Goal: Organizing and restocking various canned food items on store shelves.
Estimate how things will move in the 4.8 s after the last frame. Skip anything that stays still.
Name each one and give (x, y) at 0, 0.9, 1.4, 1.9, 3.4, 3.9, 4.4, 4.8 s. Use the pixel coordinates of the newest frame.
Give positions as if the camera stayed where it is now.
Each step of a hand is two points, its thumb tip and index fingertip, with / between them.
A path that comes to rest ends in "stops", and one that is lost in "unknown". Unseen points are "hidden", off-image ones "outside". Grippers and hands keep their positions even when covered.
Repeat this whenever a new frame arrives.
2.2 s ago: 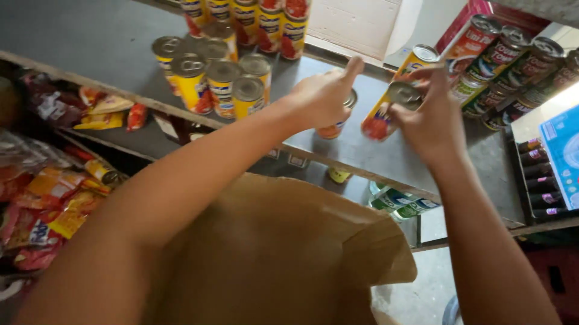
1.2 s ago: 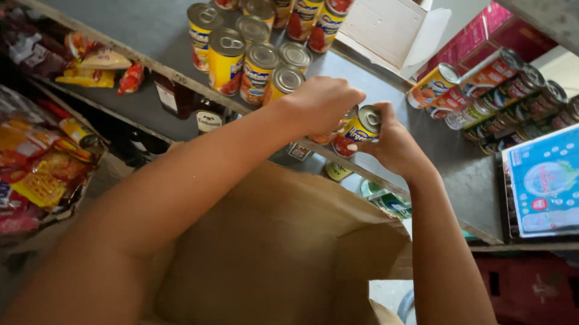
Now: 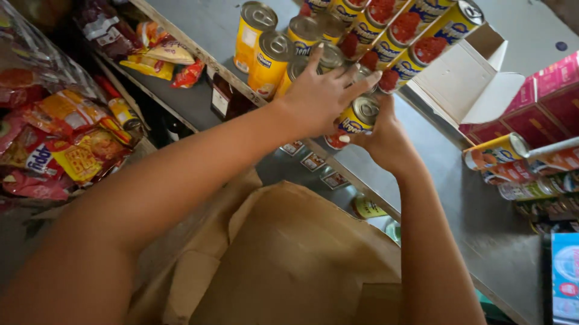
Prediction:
yellow and orange Argentina can: hidden hidden (288, 85) hidden (301, 86) stops
yellow Argentina corned beef can: (353, 122) (332, 86) (324, 88) (334, 95) stops
yellow Argentina corned beef can: (414, 16) (414, 16) (414, 16) (424, 18) (382, 154) (371, 136) (354, 132) (350, 137)
yellow Argentina corned beef can: (447, 32) (447, 32) (447, 32) (445, 35) (410, 172) (389, 156) (387, 153) (387, 159)
left hand: (335, 134)/(377, 75) (321, 106)/(339, 47) (326, 74)/(323, 40) (401, 18)/outside (375, 153)/(402, 115) (361, 151)/(381, 109) (342, 152)/(343, 116) (337, 159)/(336, 124)
right hand: (345, 138)/(373, 95) (321, 102)/(357, 42) (312, 104)/(355, 38) (420, 67)/(474, 19) (392, 165)/(418, 135) (359, 158)/(386, 146) (350, 159)/(382, 144) (345, 168)/(376, 154)

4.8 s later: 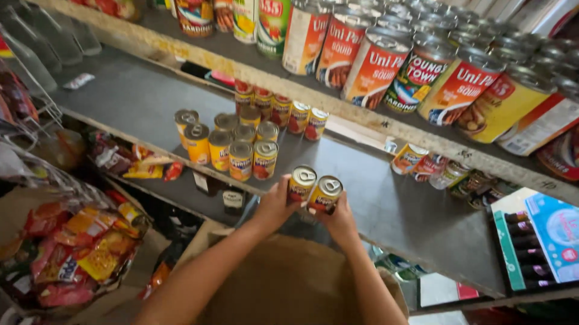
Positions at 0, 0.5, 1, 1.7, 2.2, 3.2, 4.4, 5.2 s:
yellow Argentina corned beef can: (301, 184) (317, 189) (301, 182) (308, 177) (312, 173) stops
yellow Argentina corned beef can: (325, 194) (352, 198) (354, 192) (572, 34) (489, 60) (477, 68) (460, 66) (504, 79)
left hand: (301, 203)/(291, 177) (316, 205)/(306, 175) (309, 198)/(294, 161) (503, 144)/(509, 41) (466, 140)/(467, 61) (440, 168)/(441, 100) (455, 142)/(461, 67) (462, 106)/(525, 44)
right hand: (312, 209)/(334, 189) (329, 208)/(365, 188) (333, 207)/(367, 185) (468, 102)/outside (437, 100)/(533, 65) (438, 130)/(465, 101) (447, 136)/(484, 78) (519, 132)/outside

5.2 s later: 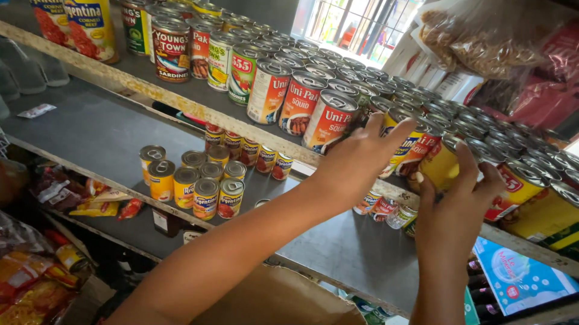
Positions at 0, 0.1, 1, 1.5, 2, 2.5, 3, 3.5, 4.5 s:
yellow Argentina corned beef can: (401, 143) (400, 142) (439, 163) (404, 163) (357, 163) stops
red Uni-Pak squid can: (329, 122) (329, 122) (329, 122) (313, 117) (300, 114) (271, 104) (268, 106) (264, 100) (256, 95)
red Uni-Pak squid can: (300, 104) (300, 104) (300, 104) (300, 104) (300, 104) (300, 104) (300, 104) (300, 104) (228, 76)
red Uni-Pak squid can: (269, 91) (269, 91) (269, 91) (269, 91) (238, 72) (216, 66) (195, 61) (184, 58) (125, 30)
left hand: (377, 160)/(413, 117) (376, 159)/(412, 120) (414, 174)/(446, 125) (351, 135)/(366, 86) (269, 107)/(274, 69) (205, 86)/(216, 45) (210, 83)/(173, 24) (186, 72)/(167, 21) (234, 103)/(201, 40)
right hand: (422, 183)/(461, 150) (422, 181)/(463, 147) (486, 196)/(502, 162) (376, 165)/(410, 124) (311, 134)/(334, 104) (281, 124)/(301, 69) (277, 128)/(281, 80) (273, 123)/(284, 86) (283, 81)/(302, 51)

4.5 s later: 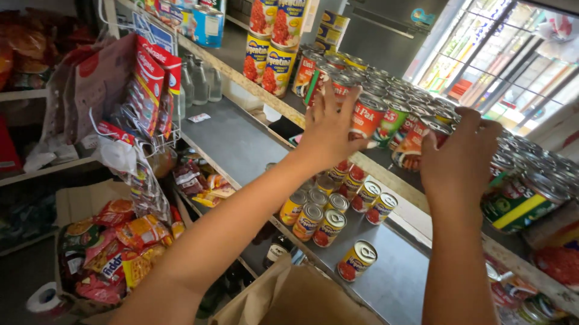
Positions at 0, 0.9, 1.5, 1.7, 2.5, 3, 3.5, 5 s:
yellow Argentina corned beef can: (356, 261) (356, 261) (356, 261) (356, 261) (356, 261) (356, 261) (356, 261) (418, 255)
red Uni-Pak squid can: (416, 144) (361, 116) (353, 103) stops
red Uni-Pak squid can: (365, 117) (335, 101) (329, 93) (330, 96) (330, 89) (330, 87) (327, 93) (327, 93)
red Uni-Pak squid can: (337, 90) (337, 90) (337, 90) (337, 90) (308, 77) (302, 76) stops
left hand: (368, 142)/(359, 86) (341, 126)/(315, 63) (335, 119)/(309, 56) (342, 123)/(312, 63) (324, 105)/(308, 64) (319, 93)/(307, 72) (358, 154)/(367, 121) (402, 276)/(408, 232)
right hand: (430, 133)/(461, 109) (366, 130)/(378, 93) (348, 118)/(378, 83) (356, 113)/(421, 90) (375, 130)/(423, 95) (377, 122)/(405, 105) (410, 164)/(439, 127) (397, 271)/(419, 252)

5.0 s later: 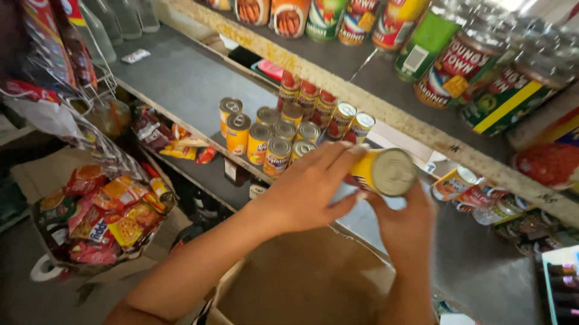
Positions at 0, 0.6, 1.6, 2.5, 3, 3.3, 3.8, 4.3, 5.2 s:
yellow Argentina corned beef can: (378, 172) (415, 50) (407, 23) (404, 15) (416, 6) (407, 7) (395, 6) stops
left hand: (361, 196)/(363, 149) (397, 91)/(395, 16) (417, 75)/(398, 58) (388, 47)/(381, 46) (387, 69)/(426, 13) (387, 65)/(413, 28) (386, 33)/outside (301, 136)/(305, 123) (289, 161)/(292, 143)
right hand: (361, 192)/(383, 168) (407, 92)/(427, 71) (396, 83)/(403, 69) (387, 76)/(393, 47) (394, 69)/(395, 49) (393, 75)/(392, 62) (431, 74)/(426, 56) (346, 153)/(342, 147) (299, 174)/(307, 166)

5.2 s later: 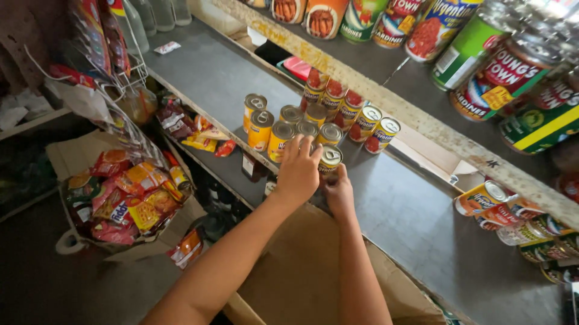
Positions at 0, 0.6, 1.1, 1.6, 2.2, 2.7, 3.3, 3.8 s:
yellow Argentina corned beef can: (327, 164) (384, 148) (477, 43) (464, 60) (455, 32) (453, 25) (437, 38) (437, 38)
left hand: (314, 164)/(318, 146) (337, 163)/(361, 124) (438, 107)/(444, 40) (430, 118)/(440, 72) (428, 94)/(441, 55) (427, 87)/(427, 48) (343, 122)/(360, 103) (288, 170)/(282, 161)
right hand: (320, 177)/(329, 170) (361, 185)/(377, 149) (442, 85)/(477, 56) (448, 83)/(485, 88) (428, 97)/(444, 63) (431, 88)/(446, 45) (437, 168)/(436, 147) (313, 179)/(318, 153)

